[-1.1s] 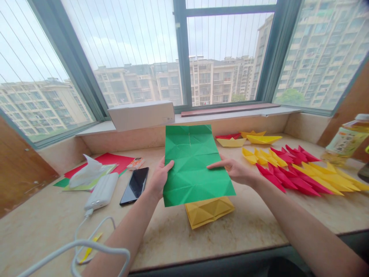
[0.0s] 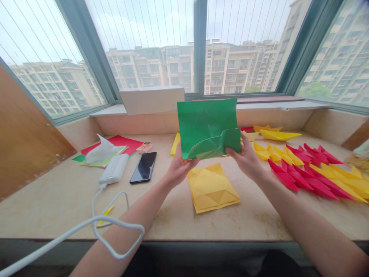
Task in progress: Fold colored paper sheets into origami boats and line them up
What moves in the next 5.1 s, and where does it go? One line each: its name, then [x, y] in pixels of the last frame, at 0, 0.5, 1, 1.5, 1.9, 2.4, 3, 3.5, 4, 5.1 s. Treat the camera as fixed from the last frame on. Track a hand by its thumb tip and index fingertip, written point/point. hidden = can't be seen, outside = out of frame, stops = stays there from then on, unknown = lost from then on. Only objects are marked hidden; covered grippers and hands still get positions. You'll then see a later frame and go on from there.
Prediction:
green paper sheet: [208, 129] [210, 127] [207, 130] [211, 144] [211, 135] [211, 136] [211, 148] [206, 153] [211, 189] [211, 173]
left hand: [201, 160]/[192, 137] [190, 155]/[182, 139] [190, 150]/[182, 134] [191, 160]/[195, 155] [191, 156]/[194, 153] [193, 157]/[191, 145] [193, 155]/[189, 140] [176, 140]/[188, 144] [193, 156]/[194, 149] [190, 157]/[192, 148]
right hand: [227, 149]/[233, 132] [224, 152]/[225, 141] [233, 146]/[235, 131] [239, 142]/[230, 142] [239, 142]/[235, 140] [237, 144]/[241, 135] [233, 146]/[241, 128] [234, 154]/[231, 146] [230, 161]/[221, 150] [233, 156]/[227, 145]

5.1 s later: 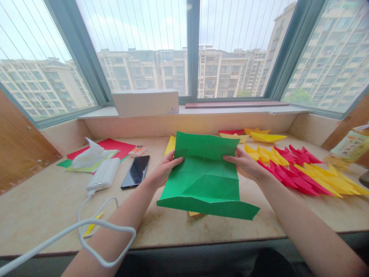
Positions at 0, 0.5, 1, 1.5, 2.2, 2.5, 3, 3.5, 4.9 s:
green paper sheet: [205, 175] [204, 185] [207, 166] [191, 146] [195, 143] [195, 144] [199, 144] [196, 146] [208, 187]
left hand: [184, 160]/[186, 151] [184, 155]/[188, 155] [190, 164]/[192, 150] [179, 151]/[175, 142] [181, 152]/[183, 145] [175, 149]/[184, 146] [171, 149]/[180, 144] [183, 155]/[181, 147] [187, 158]/[190, 155]
right hand: [225, 158]/[219, 147] [222, 163]/[216, 159] [224, 151]/[222, 143] [222, 158]/[214, 146] [216, 160]/[217, 166] [219, 155]/[219, 166] [222, 153]/[219, 154] [219, 158]/[218, 145] [222, 160]/[217, 156]

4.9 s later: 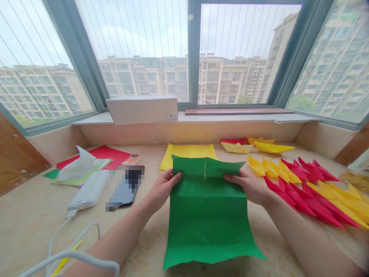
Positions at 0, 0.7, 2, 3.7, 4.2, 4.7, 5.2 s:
green paper sheet: [208, 212] [210, 222] [204, 201] [196, 180] [198, 176] [198, 180] [202, 172]
left hand: [184, 175]/[188, 170] [180, 175]/[182, 178] [169, 164]/[176, 158] [175, 166]/[177, 162] [177, 166]/[178, 162] [179, 169]/[181, 164] [187, 185]/[172, 155]
right hand: [225, 178]/[218, 172] [232, 181]/[226, 179] [231, 161]/[218, 162] [222, 171]/[216, 163] [230, 166]/[225, 155] [224, 172]/[218, 173] [229, 165]/[222, 166]

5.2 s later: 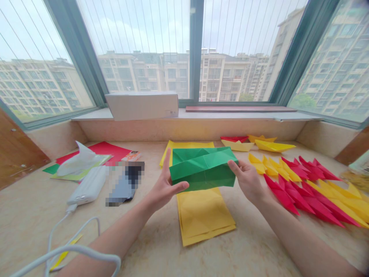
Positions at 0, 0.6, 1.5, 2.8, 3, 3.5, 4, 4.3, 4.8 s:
green paper sheet: [202, 168] [201, 168] [200, 169] [202, 168] [202, 174] [195, 176] [199, 171] [197, 183] [195, 184]
left hand: [187, 182]/[172, 151] [186, 178]/[185, 160] [184, 176]/[178, 152] [183, 169]/[183, 172] [179, 167]/[178, 162] [178, 166]/[168, 151] [182, 169]/[181, 165] [183, 180]/[184, 175] [196, 198]/[197, 189]
right hand: [229, 162]/[222, 164] [226, 169]/[220, 160] [223, 170]/[224, 149] [223, 169]/[220, 163] [223, 174]/[222, 173] [215, 183]/[210, 181] [217, 182]/[214, 176] [210, 200]/[212, 200] [204, 194]/[203, 177]

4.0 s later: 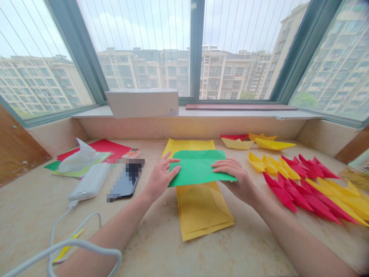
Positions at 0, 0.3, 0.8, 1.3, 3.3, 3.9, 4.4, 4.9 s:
green paper sheet: [199, 168] [197, 180] [195, 181] [197, 183] [198, 184] [191, 197] [191, 201] [187, 193]
creased yellow folded paper: [204, 208] [204, 208] [202, 215] [202, 217] [202, 215] [210, 173] [205, 174] [200, 211]
left hand: [181, 167]/[181, 162] [183, 177]/[184, 173] [195, 194]/[197, 186] [196, 200]/[199, 187] [187, 170]/[186, 164] [191, 176]/[193, 174] [197, 188]/[198, 182] [190, 179]/[192, 174]
right hand: [217, 179]/[214, 173] [209, 197]/[211, 197] [203, 191]/[202, 175] [207, 184]/[205, 169] unknown

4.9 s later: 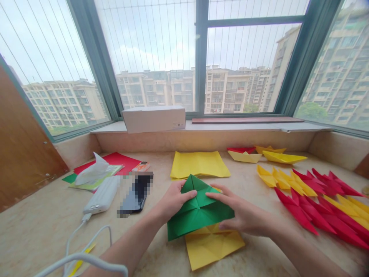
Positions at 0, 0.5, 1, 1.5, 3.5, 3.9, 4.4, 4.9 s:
green paper sheet: [197, 208] [200, 213] [207, 206] [209, 195] [197, 196] [198, 185] [177, 172] [182, 176]
creased yellow folded paper: [212, 229] [219, 190] [208, 182] [225, 214] [225, 214] [225, 214] [225, 214] [207, 209]
stack of creased yellow papers: [213, 248] [213, 248] [213, 248] [213, 248] [213, 248] [213, 248] [213, 248] [215, 240]
left hand: [200, 193]/[201, 188] [203, 200]/[205, 193] [208, 220]/[207, 191] [202, 200]/[199, 176] [203, 198]/[205, 192] [199, 187]/[201, 190] [185, 172]/[184, 171] [189, 174]/[189, 183]
right hand: [222, 229]/[207, 196] [217, 206]/[212, 210] [218, 195]/[213, 198] [223, 185]/[222, 180] [214, 214]/[205, 201] [212, 197]/[212, 177] [230, 242]/[213, 202] [207, 221]/[201, 201]

